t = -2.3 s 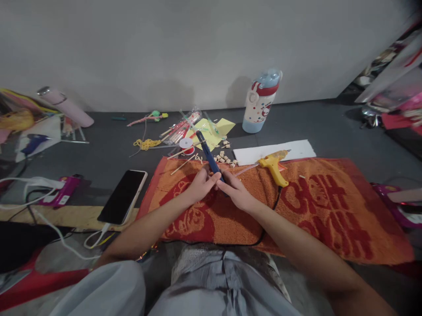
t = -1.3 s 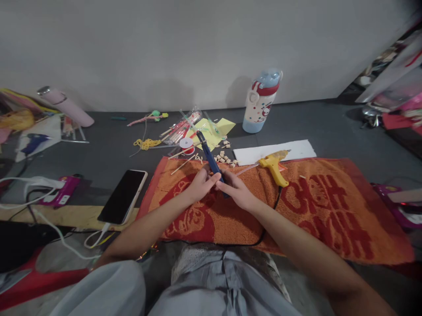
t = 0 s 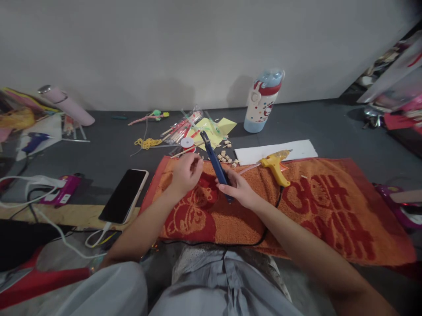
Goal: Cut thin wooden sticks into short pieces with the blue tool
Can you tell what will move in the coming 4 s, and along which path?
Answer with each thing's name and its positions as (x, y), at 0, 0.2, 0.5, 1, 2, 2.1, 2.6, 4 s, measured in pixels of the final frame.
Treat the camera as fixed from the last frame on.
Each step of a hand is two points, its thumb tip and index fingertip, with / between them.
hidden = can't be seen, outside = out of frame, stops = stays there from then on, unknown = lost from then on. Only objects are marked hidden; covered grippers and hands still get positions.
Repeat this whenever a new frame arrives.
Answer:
blue cutting pliers: (216, 164) (213, 166) (211, 168) (212, 170) (207, 172) (207, 172) (207, 173) (212, 167)
thin wooden stick: (184, 152) (185, 152) (183, 154) (187, 155) (182, 158) (182, 158) (180, 160) (185, 152)
left hand: (202, 160)/(201, 165) (193, 155)/(193, 153) (189, 156)/(194, 156) (193, 154)/(197, 157) (195, 156)/(197, 151) (193, 158)/(195, 152) (194, 161)/(194, 153) (191, 154)/(192, 153)
right hand: (216, 185)/(214, 174) (215, 190)/(214, 175) (214, 193)/(212, 174) (218, 195)/(212, 175) (213, 200)/(213, 173) (213, 203)/(213, 173) (215, 206)/(212, 174) (215, 191)/(216, 171)

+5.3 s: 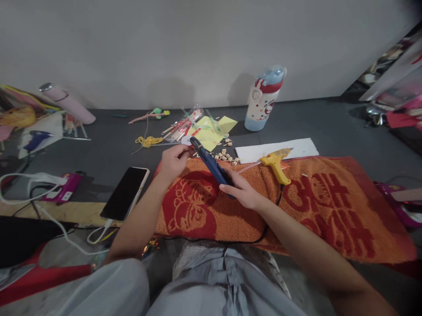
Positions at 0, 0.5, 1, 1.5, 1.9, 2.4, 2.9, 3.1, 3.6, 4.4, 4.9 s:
blue cutting pliers: (211, 164) (211, 164) (216, 157) (212, 155) (211, 155) (211, 154) (214, 160) (212, 163) (208, 168) (209, 166) (211, 163)
left hand: (190, 152)/(193, 153) (189, 152)/(193, 153) (213, 167)/(207, 167) (227, 175)/(221, 167) (225, 173)/(220, 168) (224, 172)/(221, 167) (196, 153)/(196, 148) (191, 148)/(193, 145) (195, 152)/(197, 152) (196, 151)/(194, 148) (195, 149)/(194, 155)
right hand: (218, 186)/(215, 169) (218, 185)/(215, 170) (222, 178)/(217, 165) (220, 183)/(213, 166) (219, 182)/(212, 165) (218, 180)/(213, 167) (218, 180)/(214, 166) (215, 186)/(213, 168) (214, 194)/(213, 171) (215, 192)/(215, 169) (217, 190)/(217, 164)

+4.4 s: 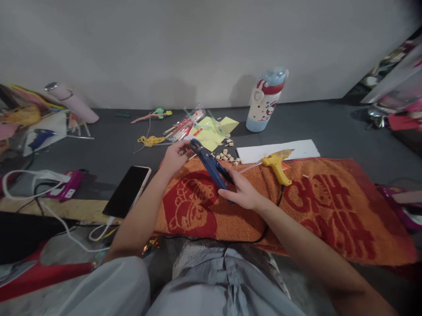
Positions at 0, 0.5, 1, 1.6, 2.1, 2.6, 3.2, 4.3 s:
blue cutting pliers: (210, 166) (213, 162) (214, 164) (215, 166) (215, 166) (218, 164) (222, 160) (221, 162)
left hand: (197, 151)/(196, 148) (197, 149)/(196, 155) (198, 149)/(197, 156) (202, 149)/(198, 156) (202, 150)/(196, 157) (199, 148)/(195, 153) (195, 148)/(195, 152) unknown
right hand: (216, 191)/(216, 169) (218, 189)/(219, 163) (219, 189)/(219, 162) (219, 186)/(216, 166) (220, 186)/(216, 168) (221, 181)/(218, 165) (226, 175)/(221, 166) (224, 177)/(220, 168)

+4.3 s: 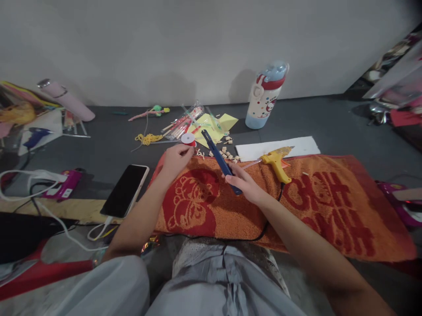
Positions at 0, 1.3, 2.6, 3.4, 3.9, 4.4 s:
blue cutting pliers: (220, 160) (214, 163) (211, 163) (210, 162) (209, 161) (215, 155)

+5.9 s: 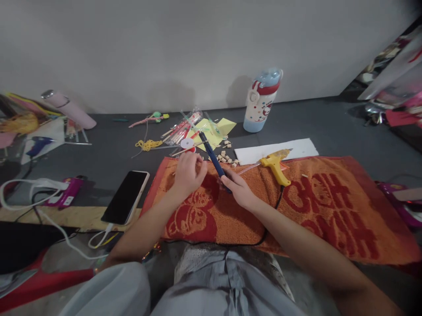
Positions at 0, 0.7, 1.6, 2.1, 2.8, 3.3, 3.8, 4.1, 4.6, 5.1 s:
thin wooden stick: (185, 151) (189, 152) (188, 152) (187, 155) (187, 153) (186, 158) (185, 160) (186, 159) (189, 154) (188, 154)
left hand: (204, 161)/(202, 162) (192, 153)/(190, 162) (190, 154)/(188, 162) (194, 151)/(192, 162) (195, 151)/(189, 163) (196, 153)/(188, 164) (194, 155)/(187, 166) (195, 153)/(189, 164) (191, 157)/(194, 159) (190, 159)/(190, 166)
right hand: (219, 176)/(215, 172) (220, 180)/(220, 186) (219, 181)/(215, 179) (220, 187)/(215, 169) (221, 183)/(216, 171) (220, 187)/(216, 169) (221, 187)/(216, 170) (221, 185)/(216, 171) (220, 184)/(215, 169) (220, 186)/(217, 167)

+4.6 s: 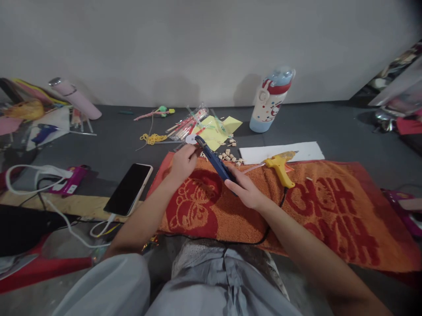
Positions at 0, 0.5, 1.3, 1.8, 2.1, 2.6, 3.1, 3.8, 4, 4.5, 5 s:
left hand: (196, 152)/(199, 155) (195, 155)/(195, 162) (193, 154)/(192, 161) (219, 163)/(213, 168) (228, 166)/(225, 166) (228, 167)/(224, 168) (228, 167)/(223, 169) (200, 148)/(200, 147) (199, 149)/(199, 149) (198, 147)/(201, 148) (195, 149)/(200, 148)
right hand: (224, 181)/(219, 166) (224, 183)/(221, 164) (224, 180)/(219, 171) (226, 173)/(219, 169) (224, 174)/(216, 170) (223, 174)/(216, 171) (223, 174)/(216, 171) (226, 173)/(223, 179) (228, 173)/(224, 185) (226, 175)/(225, 183) (225, 177)/(219, 168)

